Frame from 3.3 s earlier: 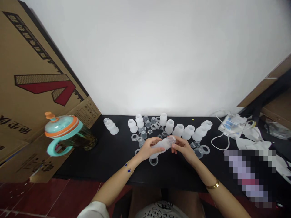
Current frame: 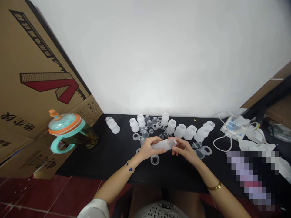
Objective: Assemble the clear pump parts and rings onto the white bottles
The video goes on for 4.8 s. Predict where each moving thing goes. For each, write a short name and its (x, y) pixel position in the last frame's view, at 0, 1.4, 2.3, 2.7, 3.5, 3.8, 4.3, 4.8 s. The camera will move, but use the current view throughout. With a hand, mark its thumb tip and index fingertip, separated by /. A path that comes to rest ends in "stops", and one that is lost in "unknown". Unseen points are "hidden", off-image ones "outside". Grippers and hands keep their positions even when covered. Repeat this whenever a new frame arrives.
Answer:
white baby bottle with clear cap: (164, 145) (163, 145) (163, 143) (163, 141) (162, 140) (165, 139) (166, 140) (167, 140)
left hand: (166, 151)/(163, 144) (166, 150)/(164, 144) (163, 142)/(165, 139) (162, 139)/(165, 137) (162, 139)/(163, 138) (163, 142)/(164, 134) (165, 144)/(164, 135) (165, 145)/(164, 135)
right hand: (172, 147)/(167, 139) (171, 149)/(166, 139) (167, 151)/(164, 138) (166, 150)/(164, 136) (165, 152)/(164, 142) (169, 146)/(165, 142) stops

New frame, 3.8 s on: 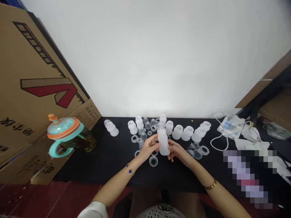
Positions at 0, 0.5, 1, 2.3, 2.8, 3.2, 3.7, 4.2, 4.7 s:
white baby bottle with clear cap: (163, 140) (164, 142) (165, 141) (162, 143) (137, 129) (116, 122) (121, 123) (124, 124) (123, 123)
left hand: (161, 143)/(161, 135) (163, 145)/(162, 136) (163, 146)/(162, 136) (163, 148)/(162, 138) (141, 133)/(136, 128) (123, 123)/(114, 120) (126, 123)/(118, 119) (127, 125)/(122, 121) (127, 125)/(122, 123)

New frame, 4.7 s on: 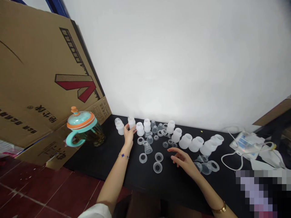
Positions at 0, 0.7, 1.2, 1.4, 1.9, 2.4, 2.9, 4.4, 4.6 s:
white baby bottle with clear cap: (132, 124) (132, 122) (131, 122) (129, 121) (127, 121) stops
translucent screw ring: (158, 167) (158, 167) (158, 167) (158, 167) (158, 167) (158, 167) (158, 167) (164, 160) (165, 158)
left hand: (135, 126)/(130, 124) (136, 125)/(138, 125) (135, 124)/(136, 123) (134, 123)/(135, 123) (133, 123)/(132, 122) (131, 123)/(131, 122) (133, 125)/(134, 124) (166, 152)/(163, 152) (166, 152)/(165, 149)
right hand: (171, 156)/(168, 150) (169, 158)/(167, 153) (169, 159)/(166, 153) (169, 160)/(166, 154) (168, 161)/(165, 154) (168, 162)/(165, 155) (169, 159)/(166, 154) (167, 166)/(165, 167) (169, 161)/(166, 163)

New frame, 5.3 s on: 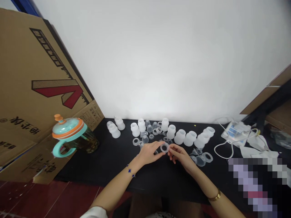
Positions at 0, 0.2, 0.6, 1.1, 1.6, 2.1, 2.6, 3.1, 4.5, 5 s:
clear silicone nipple: (170, 142) (170, 142) (170, 142) (170, 143) (170, 144) (170, 148) (170, 152) (170, 151) (169, 152) (173, 154)
right hand: (169, 148)/(167, 150) (170, 147)/(168, 146) (170, 145)/(171, 138) (171, 146)/(170, 139) (171, 147)/(169, 141) (170, 146)/(170, 147) (168, 149)/(171, 150) (171, 146)/(170, 147) stops

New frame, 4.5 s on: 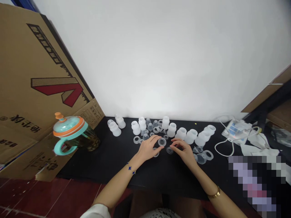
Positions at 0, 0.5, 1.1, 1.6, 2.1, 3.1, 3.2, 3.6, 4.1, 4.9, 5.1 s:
clear silicone nipple: (170, 150) (174, 152) (167, 145) (172, 151) (174, 150) (174, 146) (174, 146) (171, 144) (174, 145) (171, 145) (171, 145)
right hand: (171, 145)/(172, 146) (170, 146)/(170, 147) (171, 145)/(171, 147) (172, 143)/(172, 145) (172, 142)/(172, 144) (175, 140)/(173, 145) (175, 140)/(173, 144) (171, 146)/(173, 142) (175, 139)/(172, 142) (172, 143)/(170, 142) (173, 141)/(169, 142)

